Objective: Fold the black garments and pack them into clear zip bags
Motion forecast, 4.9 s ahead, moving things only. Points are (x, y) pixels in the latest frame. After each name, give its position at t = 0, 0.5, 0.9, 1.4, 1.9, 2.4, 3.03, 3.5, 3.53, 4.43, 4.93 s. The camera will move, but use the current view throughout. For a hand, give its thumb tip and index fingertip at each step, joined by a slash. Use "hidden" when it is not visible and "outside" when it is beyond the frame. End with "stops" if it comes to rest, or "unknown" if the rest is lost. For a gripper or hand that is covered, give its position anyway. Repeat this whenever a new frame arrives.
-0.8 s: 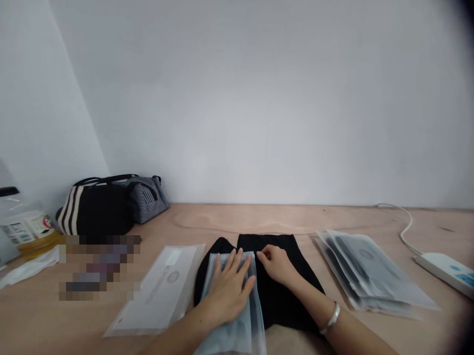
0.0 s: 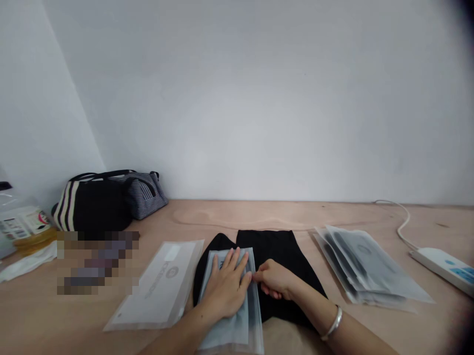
frosted zip bag with logo: (231, 300) (230, 300) (231, 300) (231, 299) (230, 296) (229, 297) (232, 297) (165, 282) stops
black fabric balaclava: hidden hidden hidden hidden (236, 293) (258, 281) (283, 255) (284, 256) (284, 256) (279, 257) (267, 261)
right hand: (254, 278)/(260, 285) (258, 307)/(262, 315) (260, 327)/(265, 337) (268, 302)/(272, 314) (246, 267)/(248, 273) (267, 254)/(266, 252) (270, 254)/(271, 239) (269, 259)/(271, 242) (269, 258)/(271, 242) (281, 236)/(283, 226) (277, 248)/(275, 237)

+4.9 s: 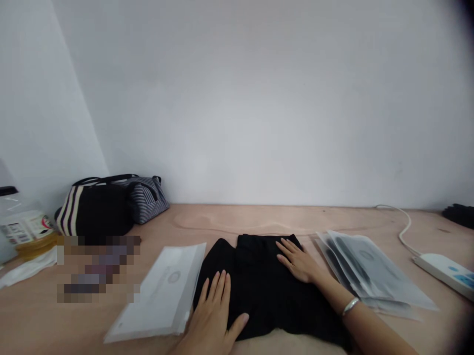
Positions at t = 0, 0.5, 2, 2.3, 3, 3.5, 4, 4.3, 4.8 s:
frosted zip bag with logo: (374, 268) (374, 268) (374, 268) (374, 268) (371, 265) (368, 263) (246, 277) (241, 296) (241, 298)
black fabric balaclava: (269, 266) (271, 269) (269, 278) (276, 301) stops
left hand: (243, 315)/(233, 277) (286, 283)/(275, 256) (215, 289)/(220, 285) (237, 287)/(240, 270) (247, 299)/(242, 269) unknown
right hand: (278, 253)/(277, 241) (280, 257)/(277, 243) (341, 290)/(324, 288) (296, 295)/(287, 281) unknown

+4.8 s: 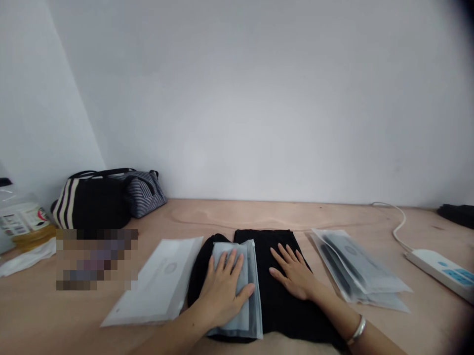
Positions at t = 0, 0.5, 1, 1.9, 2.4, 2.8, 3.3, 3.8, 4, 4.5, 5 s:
frosted zip bag with logo: (234, 290) (234, 289) (233, 288) (237, 287) (234, 287) (235, 288) (236, 287) (177, 282) (153, 281) stops
black fabric balaclava: hidden hidden hidden hidden (243, 280) (267, 273) (282, 255) (285, 256) (283, 255) (280, 252) (261, 254)
left hand: (254, 286)/(244, 257) (250, 262)/(250, 245) (248, 262)/(248, 247) (236, 260)/(234, 246) (234, 265)/(233, 250) (237, 271)/(232, 251) (222, 264)/(225, 256) unknown
right hand: (273, 271)/(273, 250) (251, 243)/(251, 247) (255, 269)/(259, 276) (261, 272)/(262, 276) (246, 259)/(249, 264) (270, 249)/(271, 248) (270, 248)/(274, 233) (268, 257)/(272, 239) (279, 246)/(279, 237) (286, 241)/(287, 230) (262, 244)/(263, 235)

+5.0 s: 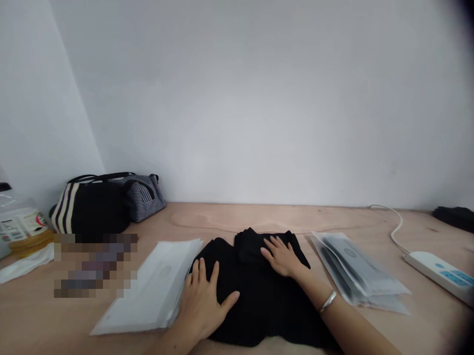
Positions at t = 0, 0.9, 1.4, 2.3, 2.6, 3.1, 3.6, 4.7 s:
frosted zip bag with logo: (358, 263) (358, 263) (358, 263) (358, 263) (358, 263) (358, 263) (358, 262) (232, 301)
black fabric balaclava: (261, 257) (251, 263) (255, 266) (262, 273) (265, 291) stops
left hand: (236, 291)/(216, 262) (232, 261)/(218, 252) (246, 256)/(230, 243) (211, 279)/(217, 279) (236, 286)/(238, 265) (244, 302)/(243, 271) (243, 302)/(242, 272) (246, 289)/(247, 265)
right hand: (263, 247)/(264, 238) (277, 255)/(272, 245) (277, 254)/(273, 244) (326, 293)/(310, 290) (278, 294)/(271, 271) (277, 278)/(267, 256) (334, 247)/(331, 240) (262, 273)/(259, 258)

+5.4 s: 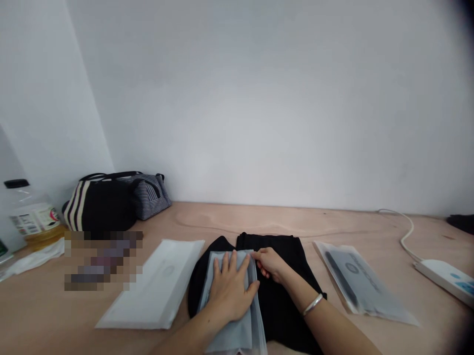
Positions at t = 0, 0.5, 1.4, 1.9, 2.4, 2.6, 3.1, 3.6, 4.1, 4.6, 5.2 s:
frosted zip bag with logo: (234, 303) (233, 304) (234, 305) (232, 303) (233, 301) (232, 303) (232, 303) (159, 276) (155, 287) stops
black fabric balaclava: hidden hidden hidden (238, 299) (264, 282) (278, 272) (280, 270) (280, 270) (282, 268) (283, 267) (267, 262)
left hand: (257, 281)/(249, 255) (252, 279)/(248, 254) (250, 273)/(251, 256) (241, 281)/(239, 260) (241, 284)/(237, 261) (242, 287)/(238, 265) (216, 287)/(226, 261) (157, 256)/(159, 249) (242, 329)/(246, 285) unknown
right hand: (252, 253)/(255, 261) (251, 260)/(254, 268) (261, 330)/(267, 346) (252, 276)/(251, 277) (265, 261)/(264, 257) (290, 247)/(290, 245) (268, 269)/(270, 250) (269, 272)/(270, 251) (273, 273)/(273, 250) (296, 258)/(304, 254) (269, 242)/(268, 242)

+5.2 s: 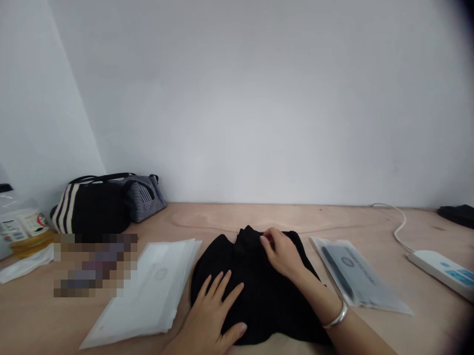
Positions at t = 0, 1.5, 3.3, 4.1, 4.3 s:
frosted zip bag with logo: (358, 275) (358, 275) (357, 274) (233, 297) (235, 297)
black fabric balaclava: (264, 259) (264, 274) (267, 289) stops
left hand: (245, 323)/(246, 285) (235, 241)/(232, 234) (243, 293)/(232, 266) (231, 273)/(233, 261) (255, 285)/(256, 261)
right hand: (265, 239)/(265, 239) (287, 242)/(279, 234) (326, 258)/(321, 250) (279, 274)/(260, 257) (274, 279)/(272, 257)

